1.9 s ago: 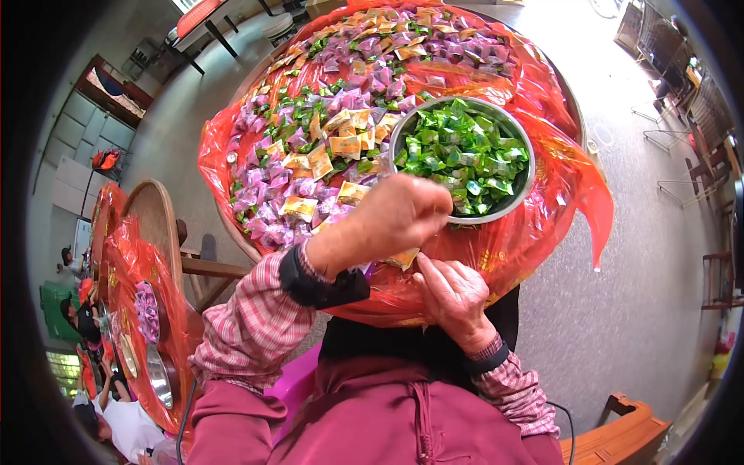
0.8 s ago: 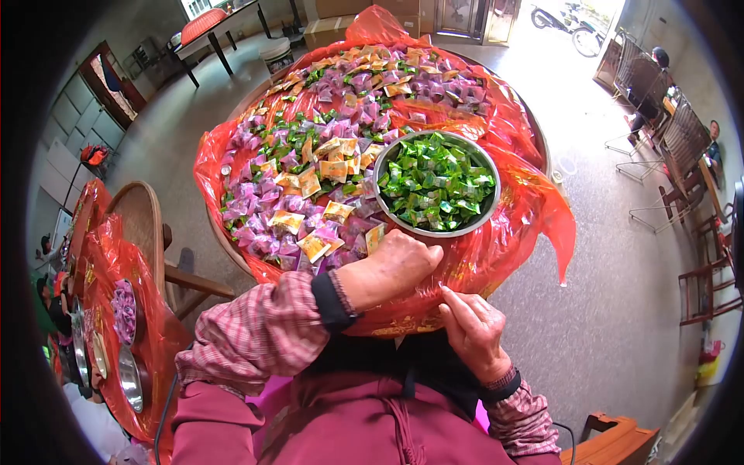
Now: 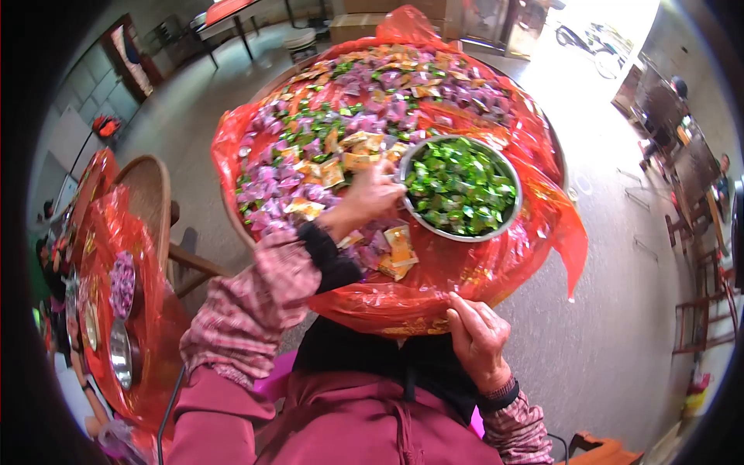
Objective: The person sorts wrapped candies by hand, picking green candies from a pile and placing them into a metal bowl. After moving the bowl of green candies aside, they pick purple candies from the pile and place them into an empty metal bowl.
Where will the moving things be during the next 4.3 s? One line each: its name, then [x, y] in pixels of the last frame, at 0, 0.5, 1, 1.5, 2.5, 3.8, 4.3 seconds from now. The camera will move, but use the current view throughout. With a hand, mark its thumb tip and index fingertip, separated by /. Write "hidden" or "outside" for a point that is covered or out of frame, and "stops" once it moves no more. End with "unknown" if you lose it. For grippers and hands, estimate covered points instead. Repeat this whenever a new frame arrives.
metal bowl of green candies: [460, 187] [463, 184] [445, 182] [257, 160] [95, 318] [103, 310] [103, 310]
shiny steel bowl: [121, 355] [121, 355] [121, 355] [121, 355] [121, 355] [123, 354] [76, 325]
left hand: [406, 193]/[403, 180] [423, 188]/[425, 185] [400, 188]/[401, 180] [227, 197]/[231, 181] [107, 336]/[108, 332] [117, 376]/[118, 379] [72, 351]/[73, 357]
right hand: [452, 311]/[455, 295] [452, 313]/[447, 298] [446, 314]/[440, 299] [445, 316]/[440, 301] [352, 322]/[355, 313] [370, 341]/[366, 328] [407, 341]/[407, 326]

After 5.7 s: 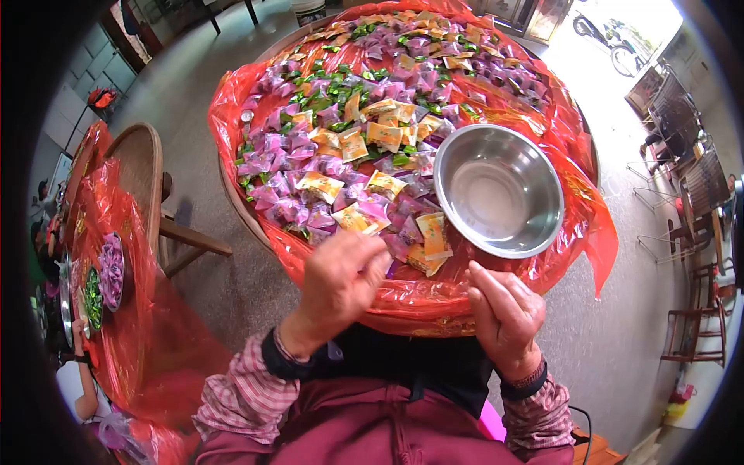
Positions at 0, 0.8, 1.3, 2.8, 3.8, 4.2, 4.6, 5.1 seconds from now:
purple wrapped candy: hidden hidden hidden [404, 244] [492, 230] stops
left hand: [380, 249]/[376, 239] [395, 306]/[386, 287] [393, 307]/[386, 285] [389, 313]/[388, 292] [352, 280]/[347, 266] [356, 256]/[358, 233] [371, 253]/[377, 231] [408, 228]/[406, 210]
right hand: [465, 289]/[473, 266] [438, 293]/[442, 272] [383, 247]/[372, 216] [411, 252]/[392, 228] [458, 269]/[460, 235] [400, 303]/[407, 279] [403, 304]/[412, 282] [404, 305]/[414, 284]

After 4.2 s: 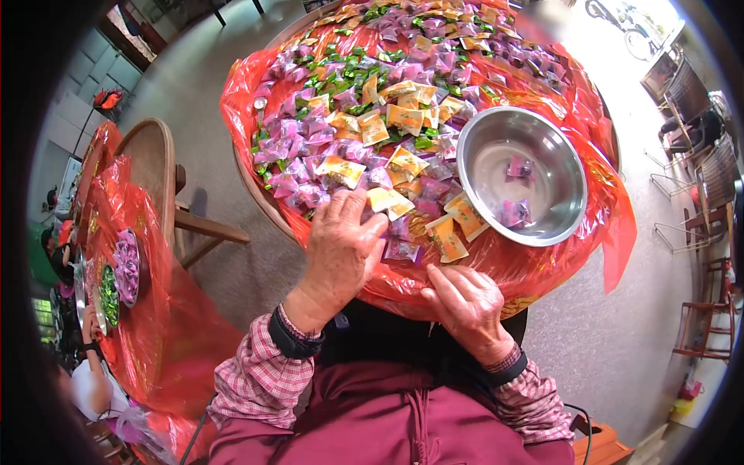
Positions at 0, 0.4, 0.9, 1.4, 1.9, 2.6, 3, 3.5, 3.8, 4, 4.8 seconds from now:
purple wrapped candy: hidden hidden [427, 193] [532, 184] stops
purple wrapped candy: hidden hidden hidden [406, 241] [393, 242] [400, 233] [507, 183] [495, 201] stops
purple wrapped candy: [435, 188] [435, 188] [435, 188] [435, 188] [435, 188] [435, 188] [434, 189] [433, 190] [433, 190] [435, 192] [497, 159]
left hand: [380, 243]/[382, 219] [395, 239]/[401, 217] [434, 213]/[431, 195] [420, 251]/[415, 227] [396, 259]/[385, 233] [401, 243]/[398, 219] [487, 194]/[492, 166] [439, 206]/[435, 183] [420, 210]/[426, 190] [420, 211]/[432, 189] [385, 165]/[391, 148]

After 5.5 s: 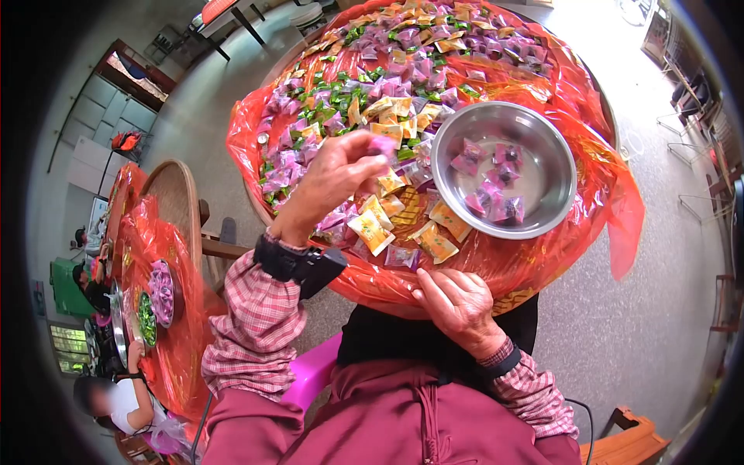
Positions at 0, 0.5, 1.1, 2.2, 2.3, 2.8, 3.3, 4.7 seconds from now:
purple wrapped candy: [381, 145] [482, 193] [482, 193] [482, 193] [482, 193] hidden hidden hidden
purple wrapped candy: hidden [360, 181] [381, 151] [473, 178] [473, 178] hidden hidden hidden
purple wrapped candy: hidden hidden hidden [327, 193] [334, 178] [467, 155] [476, 178] hidden
left hand: [385, 162]/[388, 152] [349, 185]/[360, 166] [376, 172]/[373, 159] [329, 197]/[333, 187] [337, 185]/[344, 177] [462, 158]/[471, 145] [345, 205]/[348, 190] [342, 221]/[338, 201]

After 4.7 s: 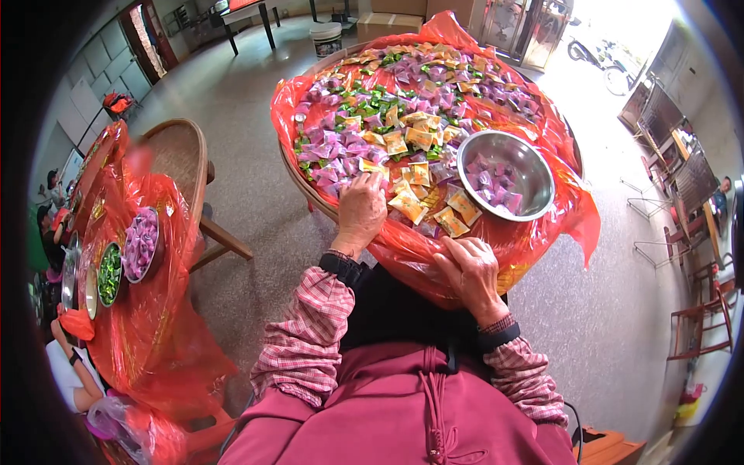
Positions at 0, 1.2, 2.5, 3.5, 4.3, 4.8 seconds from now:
purple wrapped candy: hidden hidden hidden hidden [382, 173] [384, 155]
left hand: [379, 192]/[380, 175] [477, 189]/[479, 161] [465, 142]/[461, 123] [366, 151]/[369, 146] [373, 180]/[381, 166] [371, 159]/[372, 150]

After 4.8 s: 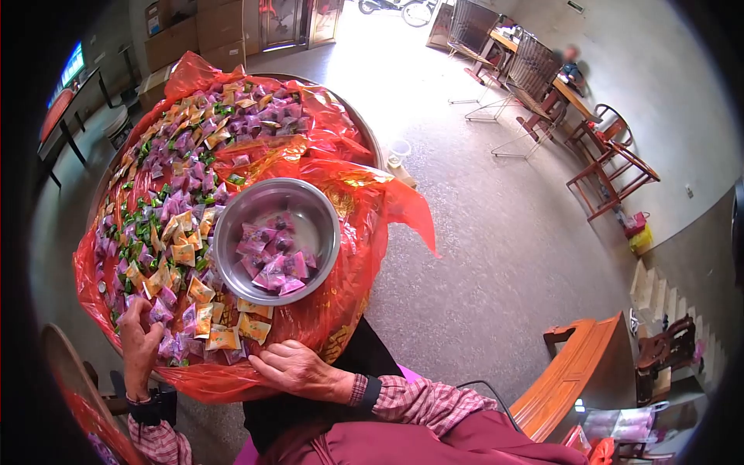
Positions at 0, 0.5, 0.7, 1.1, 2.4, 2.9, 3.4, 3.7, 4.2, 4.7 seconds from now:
purple wrapped candy: [159, 312] [213, 266] [267, 260] hidden hidden hidden hidden hidden hidden hidden
purple wrapped candy: hidden hidden hidden hidden hidden [166, 289] [257, 242] [257, 242] hidden hidden
left hand: [154, 324]/[148, 313] [208, 276]/[207, 255] [218, 261]/[214, 240] [148, 327]/[148, 323] [171, 280]/[166, 269] [169, 301]/[159, 288] [196, 306]/[182, 292] [185, 310]/[182, 306] [176, 270]/[177, 249] [177, 355]/[167, 328]

